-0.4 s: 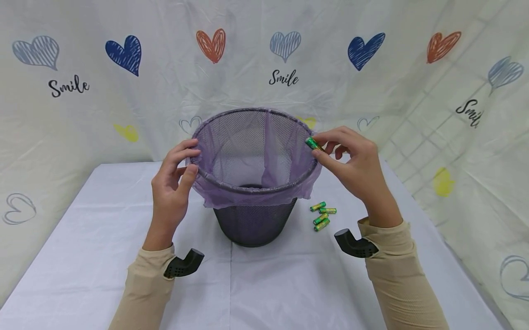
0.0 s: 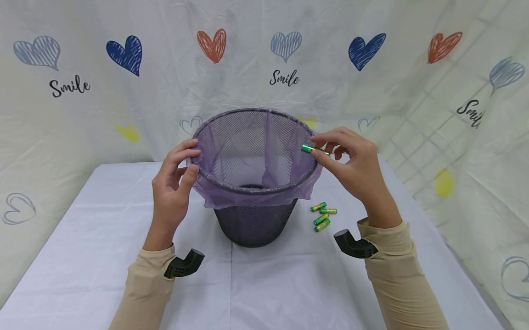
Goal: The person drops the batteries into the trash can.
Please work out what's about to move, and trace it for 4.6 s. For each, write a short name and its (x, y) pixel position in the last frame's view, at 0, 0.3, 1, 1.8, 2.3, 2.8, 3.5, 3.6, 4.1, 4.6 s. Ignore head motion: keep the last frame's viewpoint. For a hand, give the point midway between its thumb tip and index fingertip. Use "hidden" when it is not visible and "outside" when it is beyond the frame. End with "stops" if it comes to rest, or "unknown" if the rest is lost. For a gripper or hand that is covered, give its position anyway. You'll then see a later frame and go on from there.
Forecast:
right hand: (320, 148) (320, 149) (325, 148) (331, 150) (334, 153) (335, 156) (335, 160) (336, 161) (339, 165) (341, 169)

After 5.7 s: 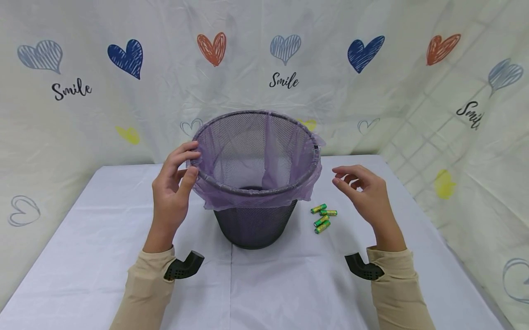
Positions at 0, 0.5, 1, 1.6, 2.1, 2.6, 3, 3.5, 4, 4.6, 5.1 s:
right hand: (342, 177) (342, 177) (342, 178) (342, 179) (341, 180) (341, 182) (339, 185) (337, 187) (337, 190) (337, 193) (337, 197)

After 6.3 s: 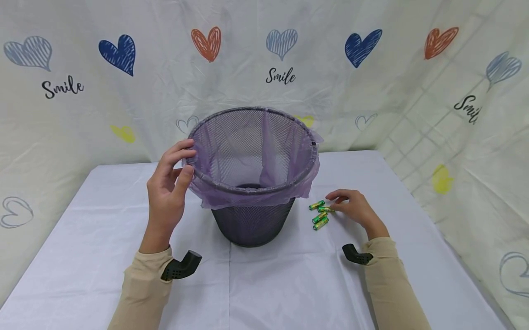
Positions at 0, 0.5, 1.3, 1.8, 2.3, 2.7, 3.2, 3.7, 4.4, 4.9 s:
green and yellow battery: (326, 210) (327, 210) (329, 208) (328, 206) (328, 203) (328, 202) (329, 200) (329, 197) (331, 193) (332, 192)
right hand: (337, 203) (338, 207) (339, 209) (338, 207) (338, 205) (338, 204) (338, 202) (339, 199) (341, 195) (341, 193)

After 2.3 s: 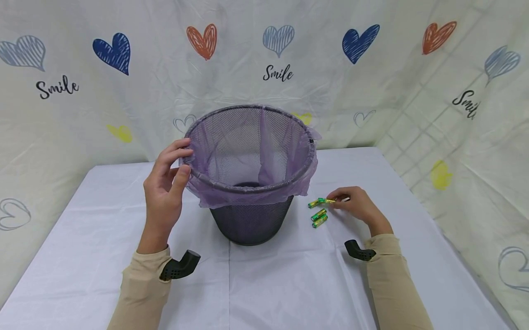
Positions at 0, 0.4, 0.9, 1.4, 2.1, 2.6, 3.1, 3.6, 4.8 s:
green and yellow battery: (326, 201) (327, 200) (328, 197) (328, 195) (329, 191) (330, 189) (330, 188) (331, 186) (335, 178)
right hand: (337, 202) (337, 201) (337, 199) (338, 197) (339, 192) (340, 191) (341, 189) (342, 187) (346, 179)

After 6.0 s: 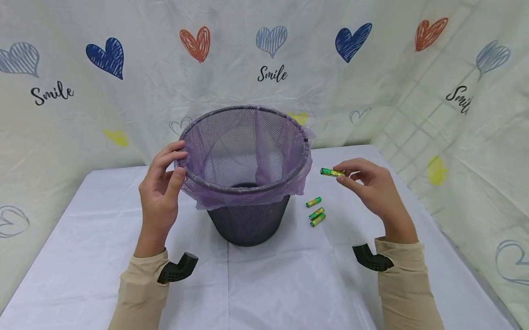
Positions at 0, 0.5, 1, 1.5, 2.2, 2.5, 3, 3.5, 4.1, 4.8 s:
green and yellow battery: (331, 172) (333, 172) (331, 171) (332, 168) (334, 163) (333, 160) (329, 157) (327, 152) (324, 148) (319, 145)
right hand: (345, 176) (347, 176) (346, 175) (347, 172) (349, 167) (348, 164) (344, 160) (342, 157) (338, 152) (332, 149)

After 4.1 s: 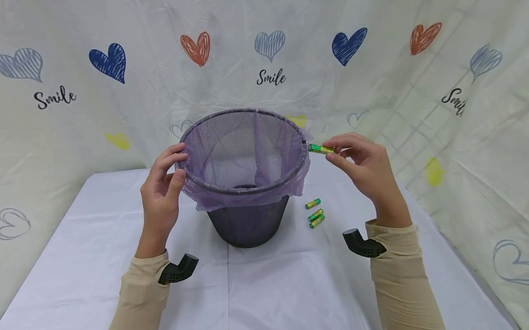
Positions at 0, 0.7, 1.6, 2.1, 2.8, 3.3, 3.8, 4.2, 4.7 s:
green and yellow battery: (322, 149) (316, 146) (305, 147) (301, 148) hidden hidden hidden hidden hidden
right hand: (335, 153) (329, 150) (318, 149) (315, 147) (318, 145) (323, 149) (325, 151) (326, 154) (329, 159)

